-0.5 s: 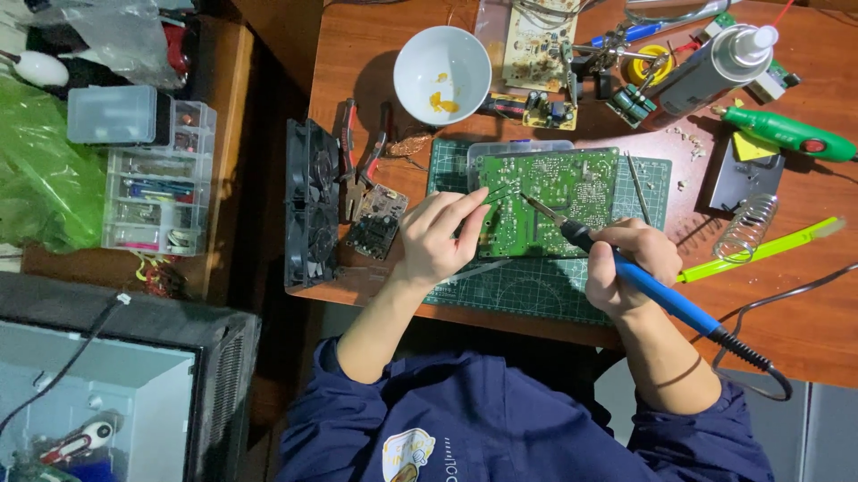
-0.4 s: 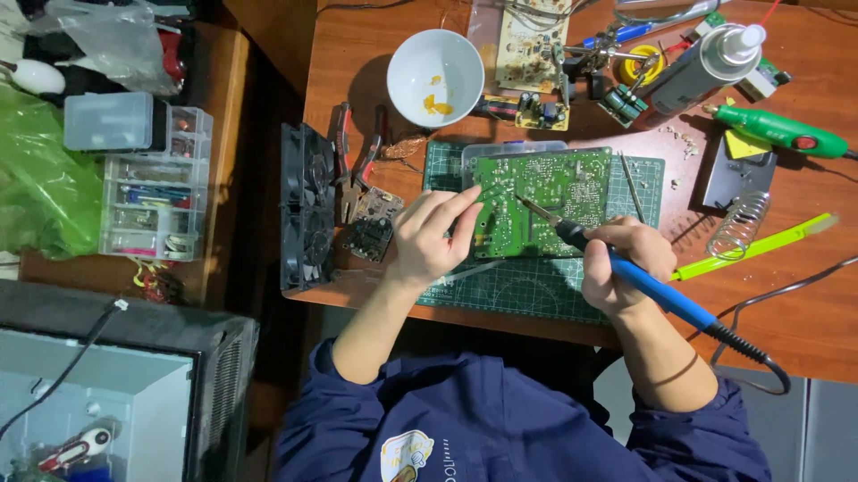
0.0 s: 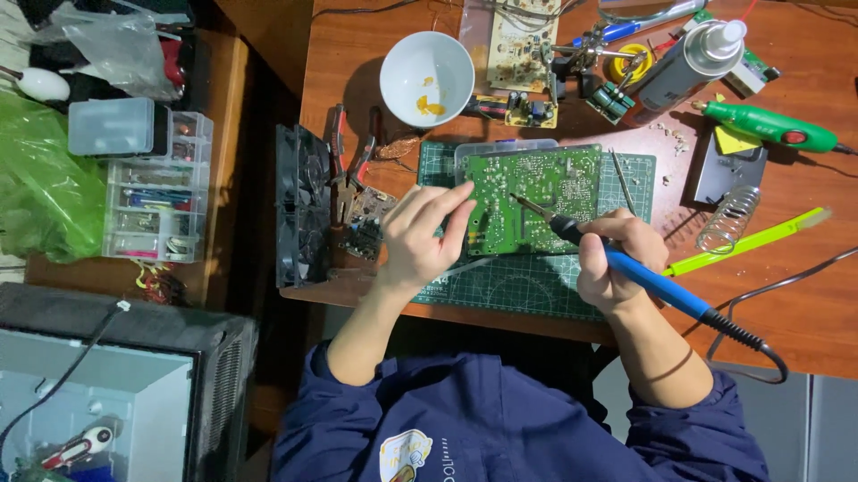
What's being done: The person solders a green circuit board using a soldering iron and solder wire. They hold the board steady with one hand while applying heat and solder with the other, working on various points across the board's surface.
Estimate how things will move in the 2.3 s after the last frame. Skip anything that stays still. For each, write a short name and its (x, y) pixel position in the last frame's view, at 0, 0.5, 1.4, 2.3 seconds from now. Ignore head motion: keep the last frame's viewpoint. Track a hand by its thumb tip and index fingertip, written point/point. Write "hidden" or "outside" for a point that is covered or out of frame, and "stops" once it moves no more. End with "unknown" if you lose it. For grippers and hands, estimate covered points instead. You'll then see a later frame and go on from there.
blue soldering iron: (635, 272) (668, 284) (676, 284) (668, 287)
black curved tweezers: (475, 224) (509, 245) (552, 261) (559, 266)
left hand: (472, 205)/(479, 193) (506, 253)/(511, 236) (541, 266)/(548, 262) (544, 274)/(554, 271)
right hand: (589, 233)/(579, 231) (625, 248)/(608, 243) (634, 248)/(617, 244) (619, 252)/(607, 250)

